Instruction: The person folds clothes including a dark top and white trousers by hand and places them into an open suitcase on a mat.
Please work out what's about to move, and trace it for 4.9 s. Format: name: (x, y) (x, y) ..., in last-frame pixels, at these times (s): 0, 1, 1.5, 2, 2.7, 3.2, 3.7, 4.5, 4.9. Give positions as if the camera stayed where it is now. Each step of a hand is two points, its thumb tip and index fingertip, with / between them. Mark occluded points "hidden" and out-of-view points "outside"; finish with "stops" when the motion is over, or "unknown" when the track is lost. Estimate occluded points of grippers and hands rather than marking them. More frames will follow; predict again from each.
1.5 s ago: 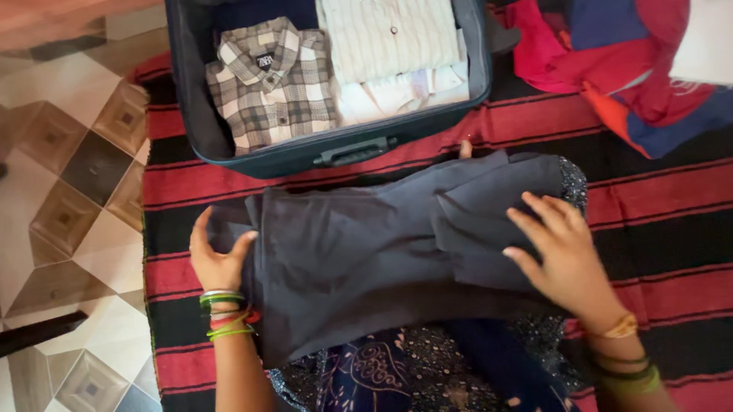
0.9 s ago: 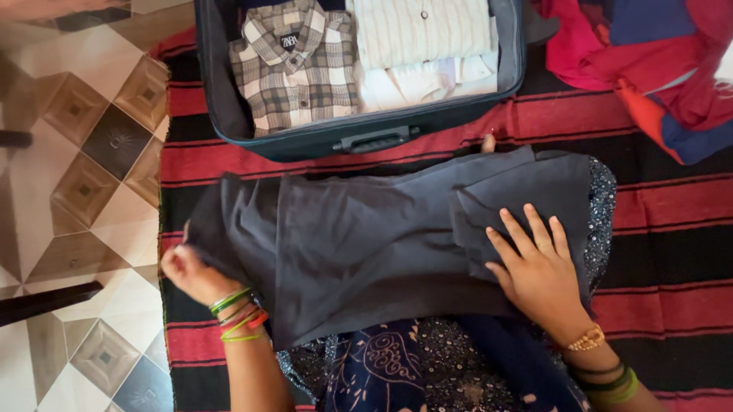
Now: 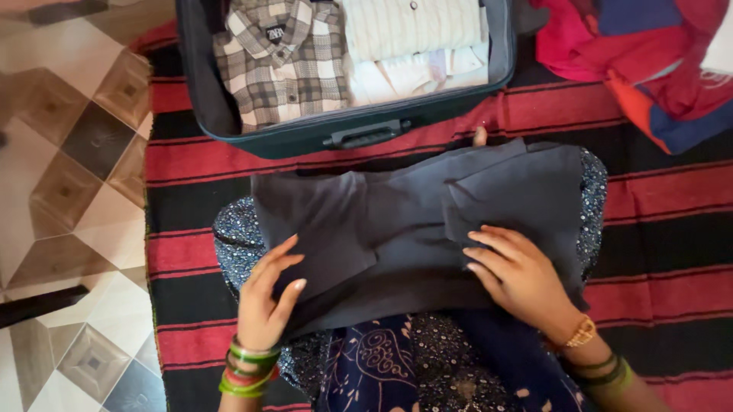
dark grey Adidas top: (418, 235) (434, 229) (434, 227) (436, 225) (423, 229) (425, 228) (424, 225) (428, 214) (426, 212)
left hand: (301, 282)/(299, 259) (294, 278)/(281, 237) (335, 289)/(328, 255) (332, 298)/(323, 290) (406, 308)/(417, 267) (324, 333)/(339, 299) (292, 325)/(301, 308) (274, 199)/(267, 193) (286, 218)/(261, 175)
right hand: (473, 269)/(469, 252) (583, 231)/(581, 187) (401, 276)/(390, 263) (417, 297)/(408, 274) (471, 299)/(463, 273) (556, 319)/(531, 286) (576, 313)/(573, 298) (571, 172)/(568, 163) (561, 215)/(575, 162)

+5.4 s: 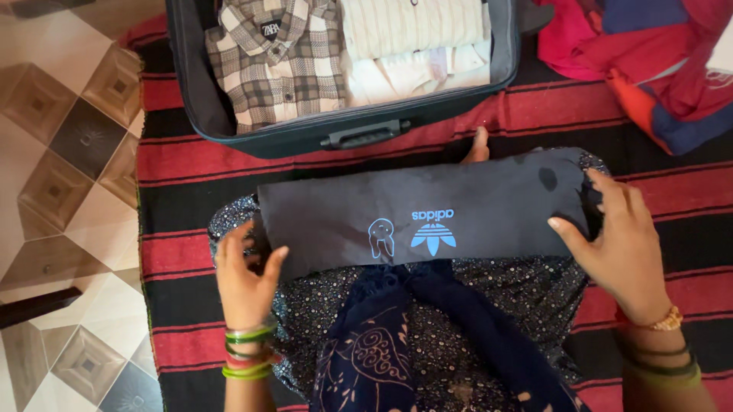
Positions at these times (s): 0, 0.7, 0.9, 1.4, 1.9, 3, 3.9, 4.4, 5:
dark grey Adidas top: (421, 215) (469, 226) (461, 227) (471, 229) (514, 215) (542, 206) (542, 209) (541, 211) (548, 218)
left hand: (284, 249)/(249, 222) (308, 275)/(295, 227) (323, 275)/(310, 227) (344, 274)/(331, 221) (460, 304)/(469, 252) (484, 283)/(481, 251) (499, 290)/(514, 265) (498, 262)/(505, 201) (507, 264)/(514, 214)
right hand: (550, 221)/(592, 170) (646, 224)/(670, 189) (624, 222)/(647, 195) (510, 236)/(517, 201) (492, 256)/(507, 196) (601, 224)/(630, 205) (595, 218)/(601, 193) (538, 205)/(548, 167) (608, 241)/(635, 201)

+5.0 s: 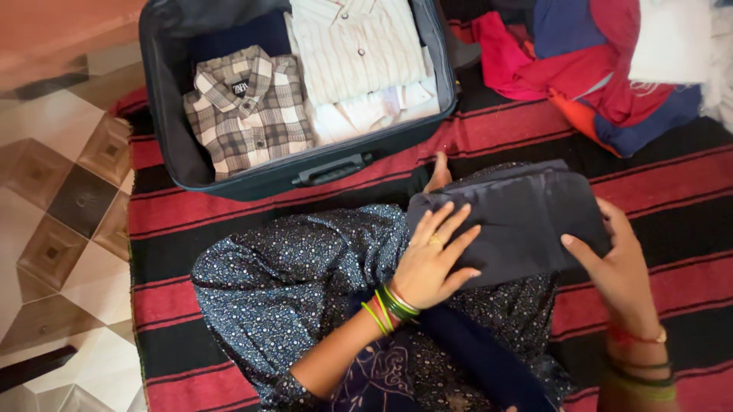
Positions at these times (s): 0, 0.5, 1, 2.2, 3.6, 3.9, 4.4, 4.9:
dark grey Adidas top: (507, 224) (362, 253) (373, 267) (373, 92) (372, 88) (384, 84) (382, 92) (365, 90)
left hand: (476, 272)/(474, 224) (385, 251)/(384, 229) (326, 259)/(368, 239) (325, 128)/(302, 108) (367, 124)/(356, 64) (375, 125)/(376, 80) (373, 81)/(379, 49) (329, 62)/(324, 54)
right hand: (565, 238)/(583, 199) (338, 393)/(302, 379) (438, 271)/(427, 244) (427, 90)/(427, 63) (389, 95)/(374, 70) (426, 94)/(418, 87) (428, 83)/(417, 75) (393, 85)/(380, 65)

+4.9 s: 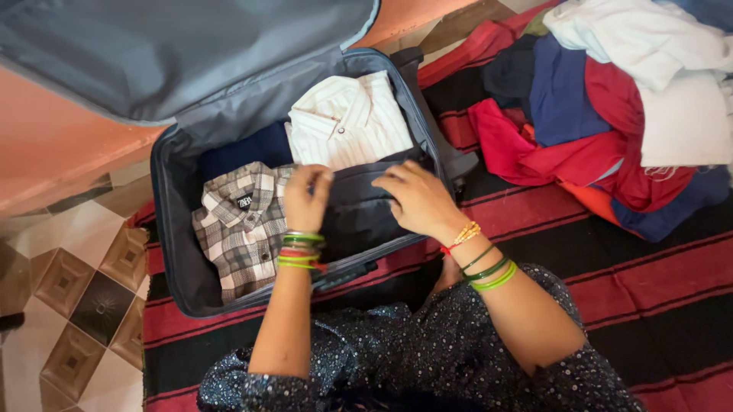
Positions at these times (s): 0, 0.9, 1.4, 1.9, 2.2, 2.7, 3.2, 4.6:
dark grey Adidas top: (366, 206) (351, 208) (358, 205) (372, 196) (365, 201) (370, 197) stops
left hand: (333, 180)/(328, 172) (292, 184)/(288, 192) (312, 209)/(303, 206) (320, 214)/(318, 210) (323, 218)/(317, 215) (348, 224)/(343, 202) (355, 233)/(352, 212) (368, 225)/(350, 186)
right hand: (393, 204)/(379, 187) (390, 185)/(384, 173) (379, 201)/(377, 193) (336, 198)/(334, 193) (367, 210)/(358, 207) (362, 209)/(356, 205) (353, 195)/(345, 179) (408, 197)/(382, 157)

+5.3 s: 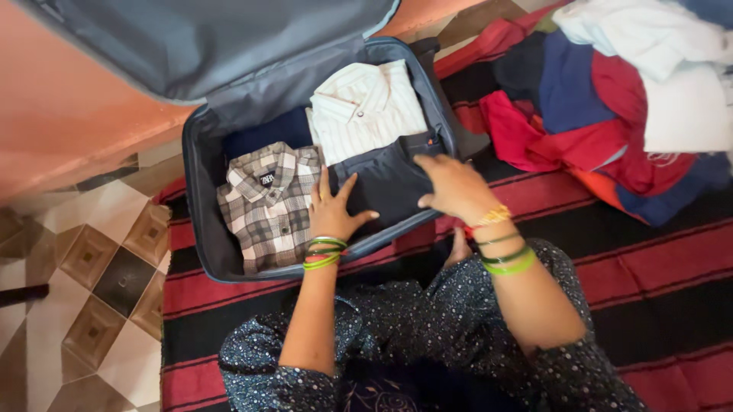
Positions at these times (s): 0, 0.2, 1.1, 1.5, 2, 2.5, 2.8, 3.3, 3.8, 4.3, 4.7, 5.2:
white trousers: (662, 57) (662, 57) (647, 73) (619, 108) (634, 135) (612, 170) (620, 226) (657, 285) (652, 288) (667, 283) (552, 273) (542, 270)
left hand: (375, 214)/(354, 173) (354, 195)/(341, 174) (402, 308)/(397, 300) (405, 304)/(399, 298) (407, 304)/(401, 296) (406, 302)/(400, 294) (403, 299)/(396, 289) (404, 297)/(398, 287) (404, 303)/(397, 291) (413, 316)/(412, 300) (436, 315)/(432, 286) (380, 301)/(380, 278)
right hand: (423, 205)/(416, 157) (497, 195)/(505, 159) (633, 153)/(638, 140) (536, 255)/(540, 245) (590, 218)/(620, 194) (599, 234)/(606, 226) (607, 294)/(607, 283) outside (583, 348)/(583, 321) outside outside (602, 369)/(608, 345)

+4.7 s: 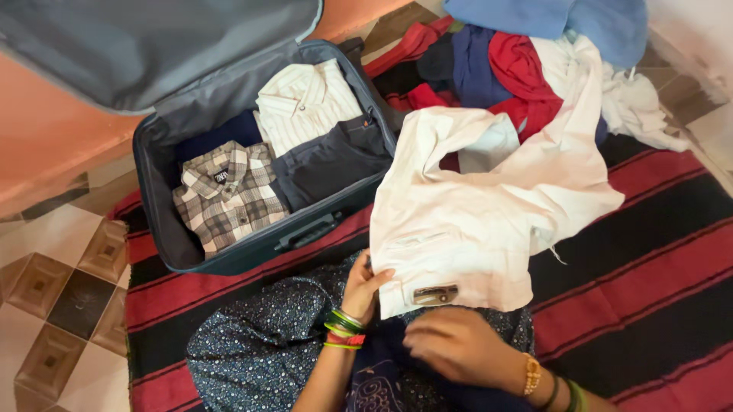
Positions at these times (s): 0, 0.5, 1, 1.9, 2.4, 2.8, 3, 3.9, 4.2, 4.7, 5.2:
white trousers: (481, 212) (474, 212) (471, 206) (526, 269) (335, 211) (320, 218) (321, 222) (307, 226) (313, 227) (303, 235) (304, 237)
left hand: (393, 270)/(387, 247) (345, 273)/(341, 252) (366, 293)/(371, 263) (286, 335)/(290, 315) (222, 364)/(226, 347) (217, 348)/(222, 336) (227, 336)/(231, 323) (186, 385)/(199, 373) outside outside outside
right hand: (414, 352)/(408, 340) (535, 287)/(535, 264) (534, 277)/(526, 255) (431, 117)/(431, 89) (372, 196)/(359, 169) (361, 269)/(361, 257) (337, 313)/(336, 292) (340, 308)/(330, 289) (338, 307)/(329, 289) (336, 309)/(326, 294) (338, 312)/(329, 300)

